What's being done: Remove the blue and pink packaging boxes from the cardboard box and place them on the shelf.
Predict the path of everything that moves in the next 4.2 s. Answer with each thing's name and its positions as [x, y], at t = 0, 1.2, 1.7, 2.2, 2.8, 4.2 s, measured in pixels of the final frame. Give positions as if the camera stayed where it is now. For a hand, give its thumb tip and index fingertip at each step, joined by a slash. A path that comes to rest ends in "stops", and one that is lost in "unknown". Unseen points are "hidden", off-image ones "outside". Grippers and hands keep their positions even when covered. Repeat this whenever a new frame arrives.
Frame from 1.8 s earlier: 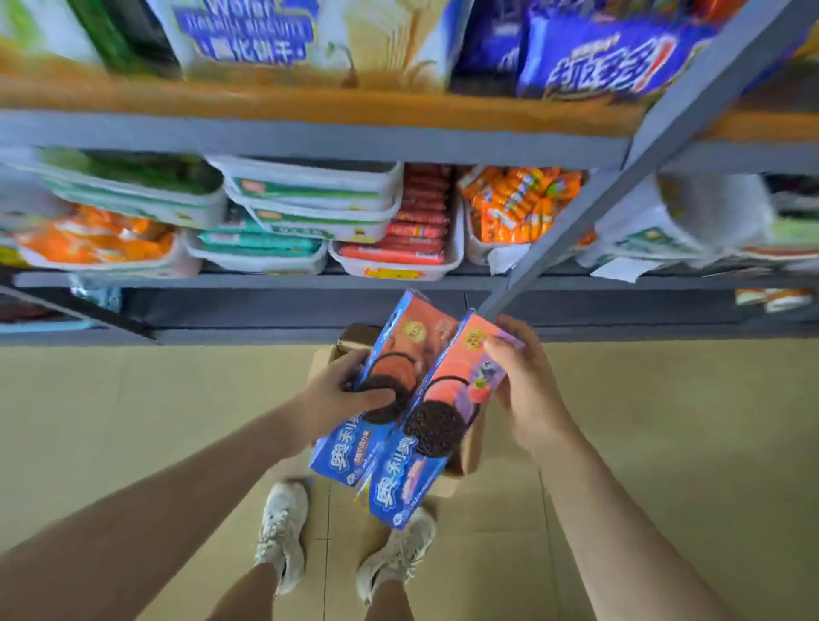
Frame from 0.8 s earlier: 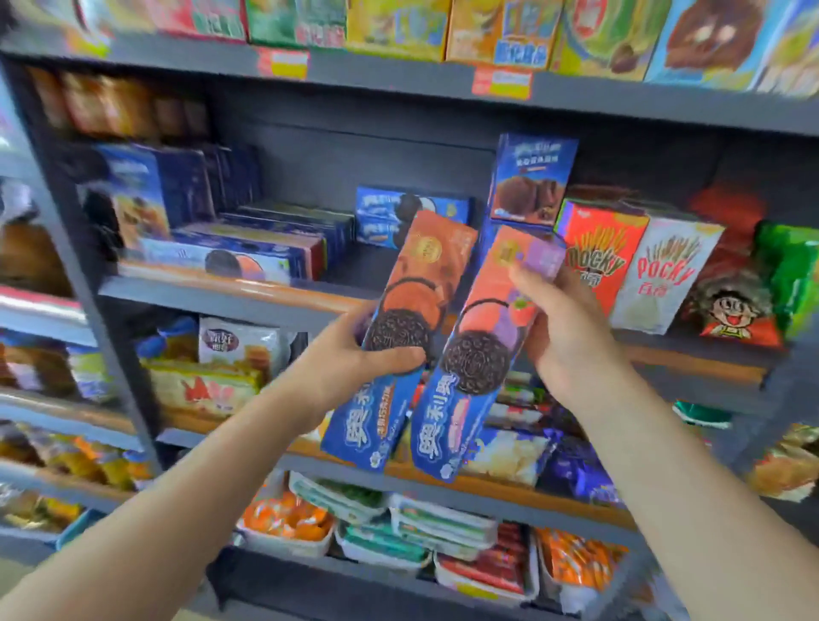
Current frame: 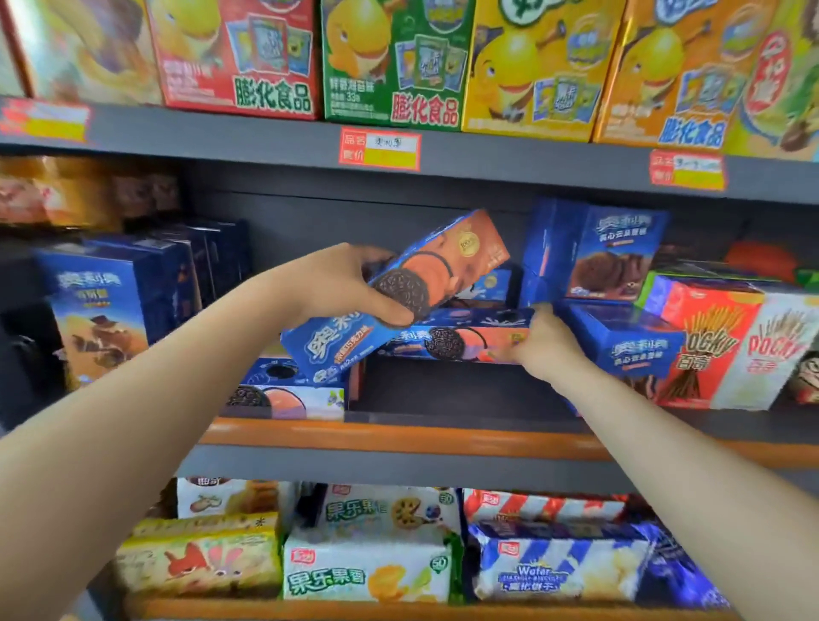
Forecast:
blue and brown Oreo box: [397, 294] [450, 303] [456, 310] [458, 314] [442, 312] [423, 303]
blue and pink Oreo box: [450, 338] [439, 338] [444, 350] [456, 364] [437, 350] [440, 342]
left hand: [415, 327]/[421, 280] [433, 304]/[427, 272] [431, 308]/[419, 316] [433, 332]/[426, 309] [419, 308]/[417, 299] [368, 324]/[383, 309]
right hand: [483, 353]/[521, 319] [476, 341]/[487, 336] [482, 359]/[480, 323] [509, 365]/[488, 325] [462, 357]/[463, 315] [453, 346]/[460, 307]

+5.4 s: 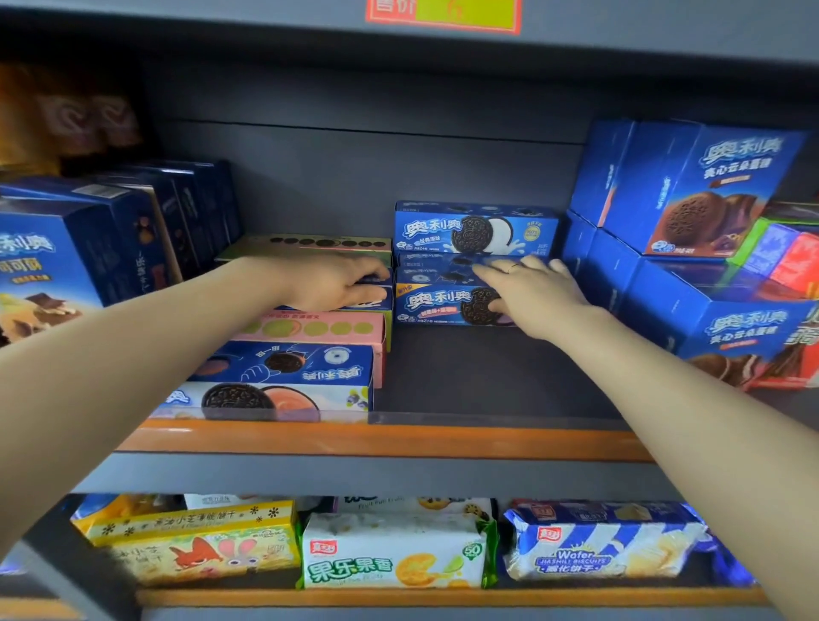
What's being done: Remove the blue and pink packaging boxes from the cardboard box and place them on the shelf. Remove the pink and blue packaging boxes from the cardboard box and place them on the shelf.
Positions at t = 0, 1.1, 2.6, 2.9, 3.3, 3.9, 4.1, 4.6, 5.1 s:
blue and pink Oreo box: [466, 300] hidden hidden hidden hidden [491, 290] stops
pink Oreo box: hidden outside outside outside outside outside outside [501, 416] [426, 371]
blue Oreo box: hidden outside outside outside outside outside outside [525, 317] [489, 333]
left hand: [385, 291]/[390, 275] outside outside outside outside [798, 517]/[809, 516] [637, 400]/[627, 401] [410, 251]/[409, 261] [336, 233]/[341, 243]
right hand: [489, 296]/[474, 254] outside outside outside outside outside outside [584, 300]/[623, 258] [564, 341]/[559, 288]

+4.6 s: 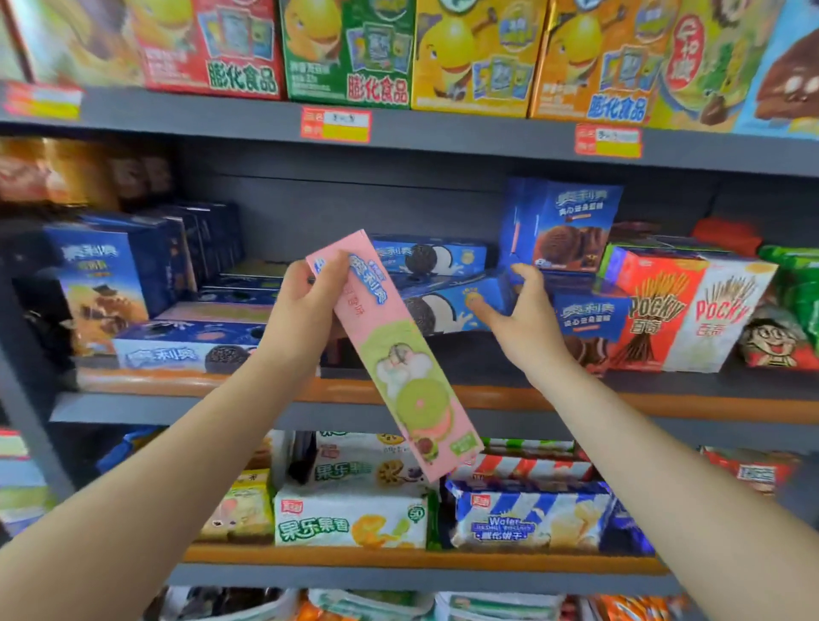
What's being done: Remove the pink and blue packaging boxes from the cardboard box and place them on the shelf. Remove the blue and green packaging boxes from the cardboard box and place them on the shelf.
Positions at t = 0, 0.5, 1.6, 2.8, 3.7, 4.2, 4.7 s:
pink Oreo box: [395, 355] [356, 334] [414, 305] [451, 259] [414, 339] [426, 341] [426, 341]
blue Oreo box: [435, 307] [425, 329] [414, 305] stops
left hand: [340, 253]/[348, 264] [299, 244]/[307, 254] [341, 240]/[340, 251] [412, 305]/[405, 246] [385, 312]/[389, 284] [488, 402]/[495, 383] outside
right hand: [472, 294]/[505, 268] [479, 333]/[476, 295] [437, 295]/[421, 298] [433, 305]/[435, 271] [443, 353]/[433, 306] [539, 392]/[528, 380] outside

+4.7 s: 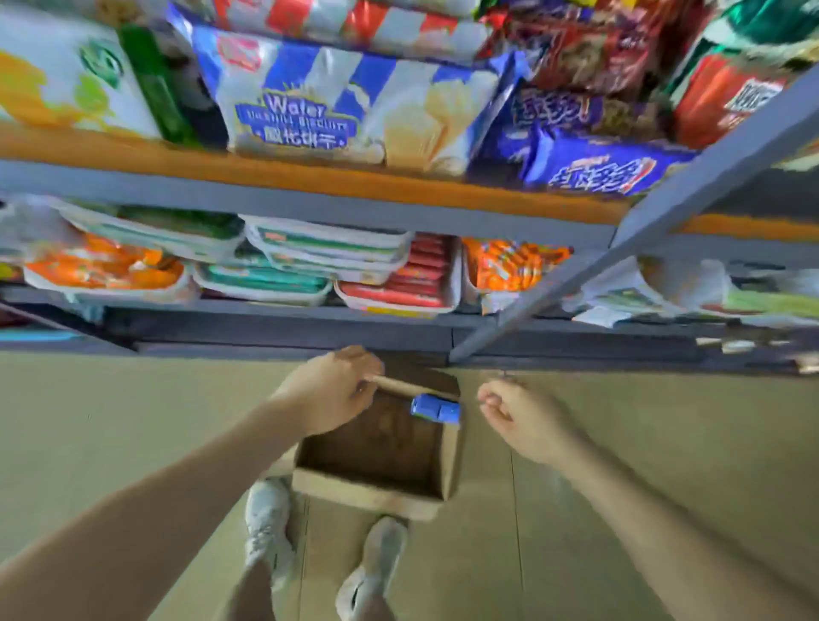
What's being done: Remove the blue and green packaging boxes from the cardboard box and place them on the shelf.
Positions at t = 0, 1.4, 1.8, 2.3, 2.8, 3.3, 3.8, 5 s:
blue Oreo box: [426, 406] [392, 438] [356, 429] [343, 424] [329, 453] hidden hidden hidden
blue and green Oreo box: [449, 412] [449, 412] [404, 414] [413, 406] [644, 429] hidden hidden hidden
left hand: [380, 373]/[384, 364] [402, 452]/[396, 431] [369, 422]/[358, 410] [366, 398]/[361, 385] [367, 313]/[360, 308] unknown
right hand: [483, 405]/[478, 400] [409, 427]/[408, 414] [417, 424]/[429, 398] [448, 400]/[445, 385] [680, 131]/[604, 161] unknown

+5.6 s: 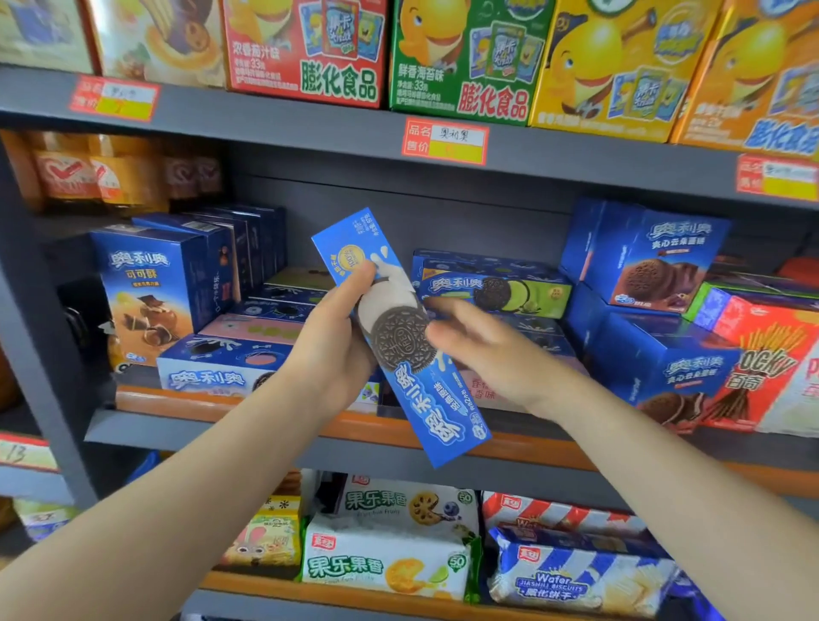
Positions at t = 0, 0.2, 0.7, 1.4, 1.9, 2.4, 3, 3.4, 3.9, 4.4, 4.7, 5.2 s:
blue Oreo box: [399, 337] [424, 340] [485, 355] [475, 341] [474, 308] [472, 276] [473, 308] [484, 299] [478, 293] [501, 398] [481, 398] [494, 401]
left hand: [376, 260]/[399, 268] [388, 272]/[405, 272] [411, 343]/[407, 347] [407, 284]/[399, 261] [414, 296]/[419, 294] [461, 308]/[459, 307] [433, 305]/[428, 267] [433, 308]/[425, 288] [454, 312]/[441, 256] [442, 401]/[447, 359] [414, 397]/[430, 360] [438, 404]/[453, 347]
right hand: [421, 326]/[409, 301] [428, 371]/[430, 310] [523, 349]/[509, 342] [506, 330]/[501, 352] [504, 324]/[504, 267] [480, 279]/[450, 293] [490, 320]/[492, 275] [496, 325]/[512, 267] [509, 316]/[522, 265] [524, 412]/[509, 349] [497, 396]/[487, 354] [556, 367]/[564, 353]

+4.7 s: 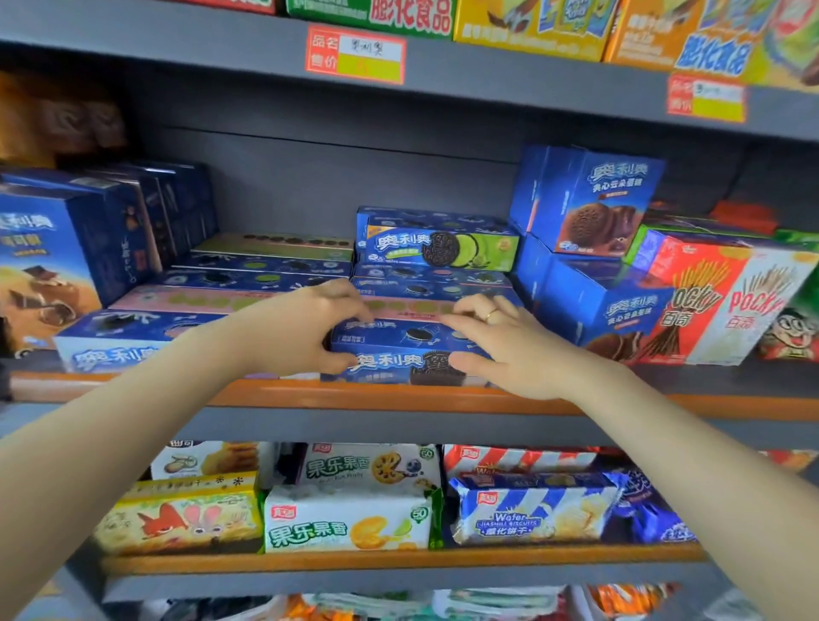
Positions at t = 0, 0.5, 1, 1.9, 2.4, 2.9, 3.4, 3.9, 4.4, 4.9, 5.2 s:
blue Oreo box: [429, 353] [442, 355] [448, 352] stops
blue and green Oreo box: [439, 245] [439, 245] [442, 250] [430, 248] [412, 245] stops
left hand: [360, 359]/[376, 320] [378, 360]/[399, 305] [422, 247]/[434, 205] [388, 244]/[405, 206] [521, 217]/[531, 219] [526, 228]/[538, 235] [532, 231]/[550, 237] [702, 275]/[677, 226] [678, 297]/[695, 221] [688, 291]/[694, 212] [660, 341]/[638, 235]
right hand: [445, 350]/[435, 309] [505, 318]/[512, 305] [493, 291]/[500, 280] [482, 259]/[483, 243] [594, 262]/[597, 217] [585, 340]/[591, 236] [568, 329]/[579, 258] [742, 287]/[793, 244] [707, 326]/[708, 303] [723, 287]/[745, 214] [684, 312]/[692, 215]

